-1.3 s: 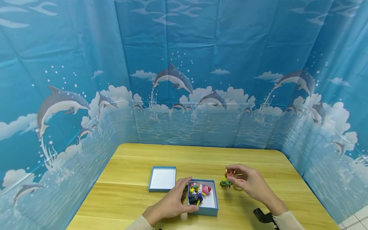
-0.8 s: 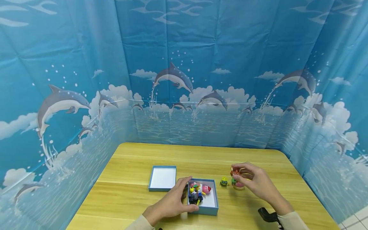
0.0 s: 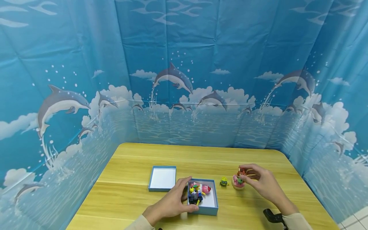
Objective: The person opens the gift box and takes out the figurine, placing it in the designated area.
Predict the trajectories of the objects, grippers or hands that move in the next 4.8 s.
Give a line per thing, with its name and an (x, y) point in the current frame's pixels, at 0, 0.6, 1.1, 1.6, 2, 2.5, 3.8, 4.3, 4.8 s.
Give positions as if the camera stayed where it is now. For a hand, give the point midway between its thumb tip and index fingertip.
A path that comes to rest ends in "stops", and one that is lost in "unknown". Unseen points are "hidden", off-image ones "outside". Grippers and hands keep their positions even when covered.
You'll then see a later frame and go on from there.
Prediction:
brown-headed figurine with green body: (241, 176) (244, 175) (248, 175) (250, 177) (251, 178) stops
right hand: (245, 171) (248, 171) (252, 172) (254, 175) stops

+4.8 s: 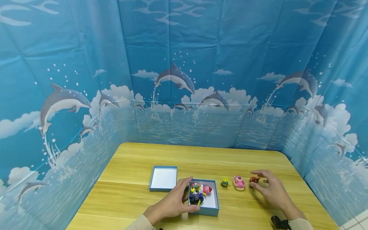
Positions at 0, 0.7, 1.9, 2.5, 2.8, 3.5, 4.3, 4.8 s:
right hand: (256, 178) (254, 175) (243, 176) (231, 180) (225, 183) (214, 187) (204, 192) (200, 196)

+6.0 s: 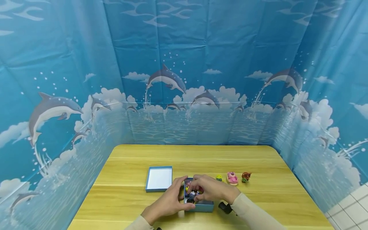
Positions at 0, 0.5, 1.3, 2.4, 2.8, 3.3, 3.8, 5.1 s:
gray-blue cat figurine: (193, 193) (194, 192) (196, 191) (196, 190) (198, 187) (199, 186) (201, 184) (209, 180)
right hand: (196, 197) (197, 197) (198, 193) (199, 192) (197, 188) (199, 188) (201, 185) (208, 180)

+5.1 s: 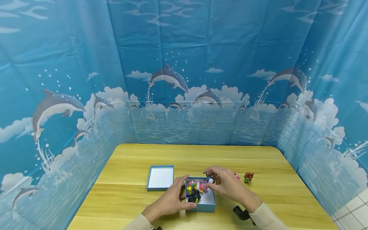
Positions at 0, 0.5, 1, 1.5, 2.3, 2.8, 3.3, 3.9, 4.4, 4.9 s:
gray-blue cat figurine: (210, 180) (216, 176) (222, 174) (226, 171) (232, 168) (236, 167) (241, 166) (248, 165) (253, 165) (257, 166)
right hand: (210, 180) (216, 176) (221, 174) (226, 171) (232, 167) (236, 165) (243, 163) (250, 162) (254, 161) (258, 162)

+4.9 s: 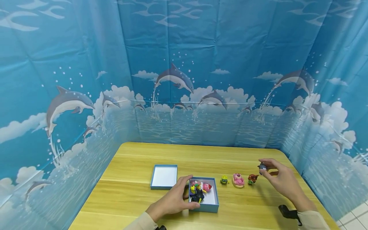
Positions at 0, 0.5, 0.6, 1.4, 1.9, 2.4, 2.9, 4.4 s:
gray-blue cat figurine: (263, 168) (266, 171) (267, 172) (265, 178) (264, 181) stops
right hand: (264, 165) (268, 169) (269, 169) (268, 175) (267, 178) (267, 178) (266, 178) (269, 173)

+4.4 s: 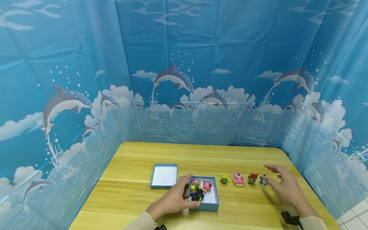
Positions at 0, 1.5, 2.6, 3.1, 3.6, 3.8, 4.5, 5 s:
right hand: (269, 172) (250, 172) (227, 178) (222, 181) (218, 184) (216, 186) (210, 191) (208, 195)

